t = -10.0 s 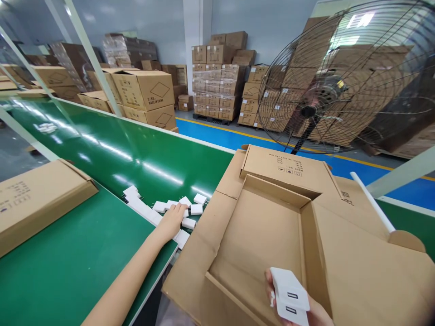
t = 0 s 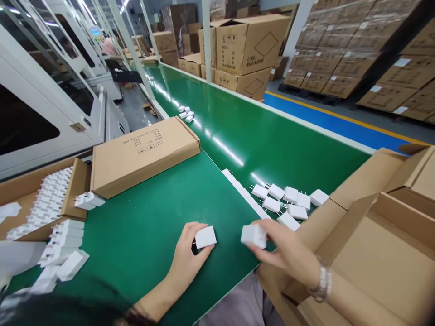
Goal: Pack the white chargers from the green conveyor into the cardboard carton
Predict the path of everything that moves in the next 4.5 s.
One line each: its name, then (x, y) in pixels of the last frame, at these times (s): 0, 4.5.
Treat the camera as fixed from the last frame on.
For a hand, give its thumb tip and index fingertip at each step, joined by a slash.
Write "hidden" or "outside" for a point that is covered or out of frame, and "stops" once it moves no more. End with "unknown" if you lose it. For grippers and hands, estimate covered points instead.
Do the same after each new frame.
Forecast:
white USB charger: (205, 237) (227, 242)
white USB charger: (254, 235) outside
left hand: (211, 241)/(210, 229) outside
right hand: (252, 241)/(251, 237) outside/(329, 308)

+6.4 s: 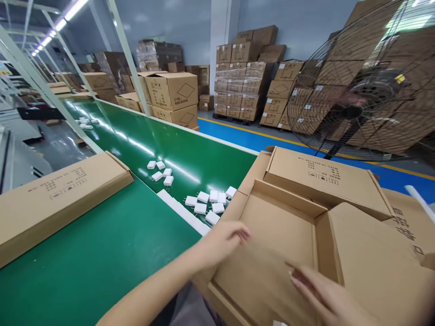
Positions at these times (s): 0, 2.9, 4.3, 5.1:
pair of white chargers: hidden (265, 282) (247, 295) hidden
pair of white chargers: hidden (304, 300) (270, 314) hidden
left hand: (233, 242)/(248, 241) (269, 296)/(274, 274) (224, 238)/(234, 243) (209, 223)/(217, 221)
right hand: (289, 270)/(278, 259) (307, 294)/(280, 284) (269, 310)/(260, 280) (217, 200)/(217, 195)

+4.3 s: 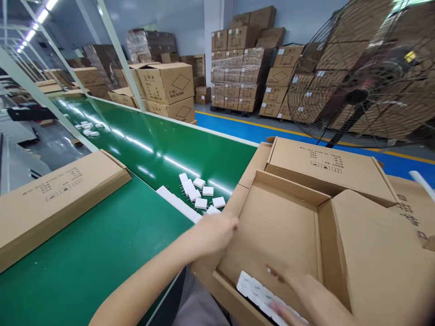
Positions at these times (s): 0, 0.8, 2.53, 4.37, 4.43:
pair of white chargers: hidden (216, 214) (288, 266) hidden hidden
pair of white chargers: hidden (218, 192) (328, 292) hidden hidden
left hand: (226, 233)/(236, 236) (210, 217)/(217, 216) (296, 276)/(295, 252) (230, 205)/(236, 206) (215, 199)/(220, 197)
right hand: (272, 300)/(262, 272) (217, 195)/(217, 190) (333, 285)/(307, 279) (266, 223)/(261, 219) (247, 209)/(243, 207)

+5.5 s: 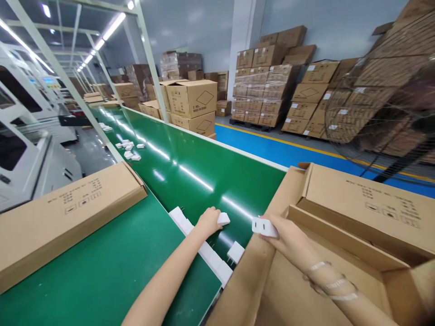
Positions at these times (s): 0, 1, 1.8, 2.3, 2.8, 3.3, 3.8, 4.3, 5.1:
pair of white chargers: (223, 218) outside outside outside outside hidden hidden hidden hidden
pair of white chargers: (264, 227) outside outside outside outside hidden hidden hidden hidden
white USB charger: (236, 252) (236, 252) (236, 252) (236, 252) (236, 252) (236, 252) (230, 239) (224, 269) hidden
row of white chargers: (204, 248) (204, 248) (204, 248) (204, 248) (204, 248) (204, 248) (203, 248) (206, 248) (195, 223)
left hand: (220, 228)/(223, 221) outside outside outside outside (200, 236)/(207, 234) (210, 265)/(208, 237) (207, 260)/(210, 241) (210, 216)/(222, 207)
right hand: (262, 233)/(258, 225) outside outside outside outside (263, 270)/(254, 268) (227, 250)/(228, 243) (230, 286)/(225, 270) (222, 240)/(224, 236)

